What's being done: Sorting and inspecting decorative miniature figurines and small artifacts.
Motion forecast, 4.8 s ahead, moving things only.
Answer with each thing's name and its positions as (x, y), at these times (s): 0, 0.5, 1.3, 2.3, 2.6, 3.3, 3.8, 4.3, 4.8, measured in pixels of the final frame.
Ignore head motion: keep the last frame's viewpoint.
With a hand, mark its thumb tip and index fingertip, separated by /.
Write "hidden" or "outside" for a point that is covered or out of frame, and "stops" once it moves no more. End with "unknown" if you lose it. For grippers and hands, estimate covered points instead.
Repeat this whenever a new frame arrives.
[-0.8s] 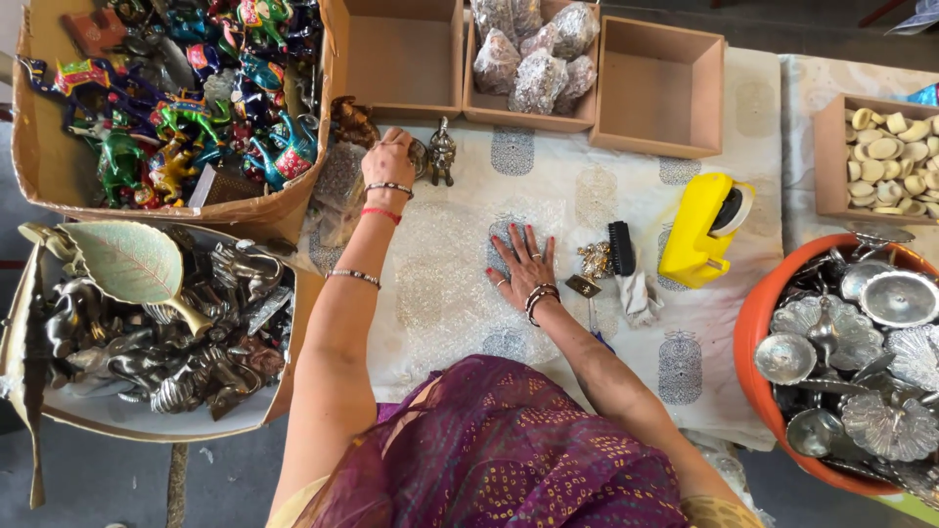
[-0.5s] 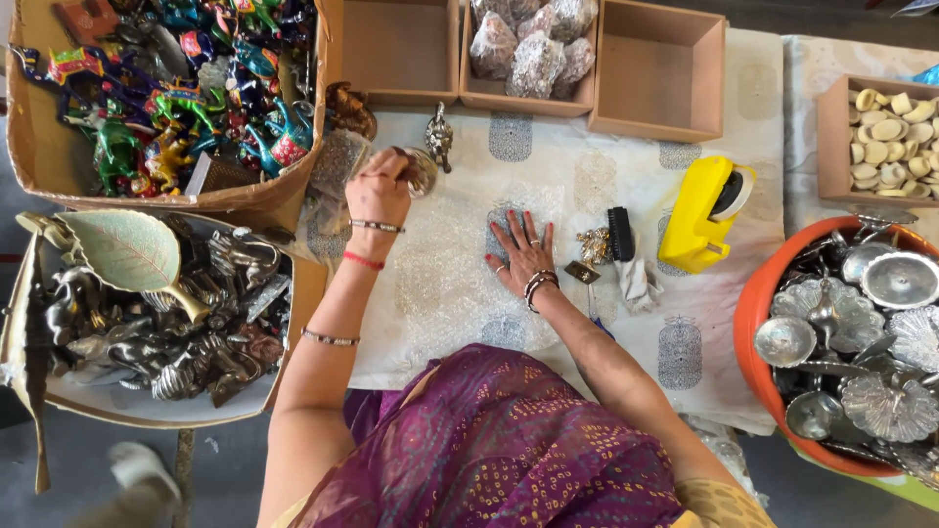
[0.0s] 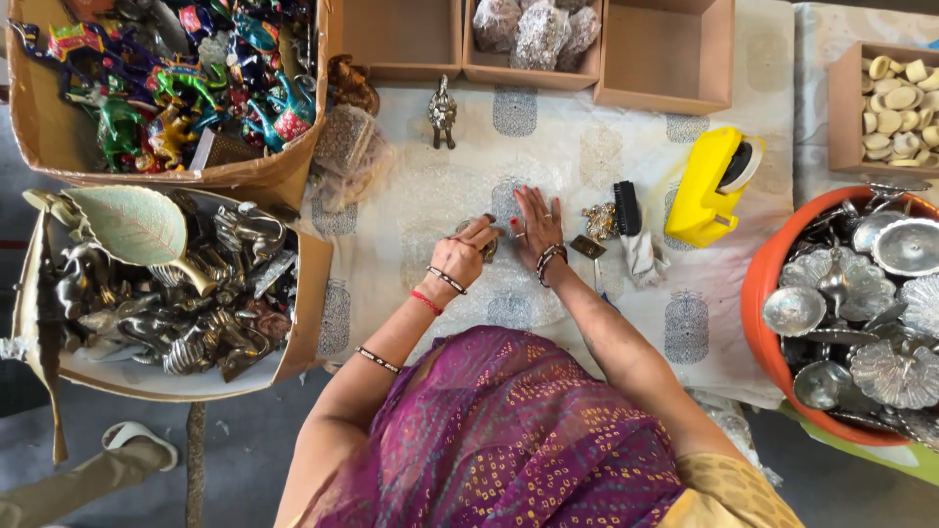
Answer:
small round bronze metal figurine: (478, 239) (484, 247) (483, 243) (465, 255) (465, 259) (459, 250) (465, 248) (469, 252) (484, 245)
black cleaning brush: (627, 207) (627, 207) (618, 182) (488, 232) (487, 236) (473, 252) (492, 231) (487, 246) (502, 246)
left hand: (478, 245)/(496, 233) (481, 247)/(496, 231) (469, 261)/(468, 234) (454, 268)/(453, 251) (453, 270)/(454, 253) (451, 265)/(450, 246) (454, 264)/(454, 245) (466, 261)/(468, 244) (471, 255)/(481, 231)
right hand: (515, 221)/(519, 191) (523, 217)/(530, 196) (611, 200)/(621, 197) (492, 253)/(490, 226) (493, 249)/(492, 225) (487, 261)/(491, 240) (493, 250)/(497, 228) (494, 257)/(496, 239) (502, 259)/(509, 245)

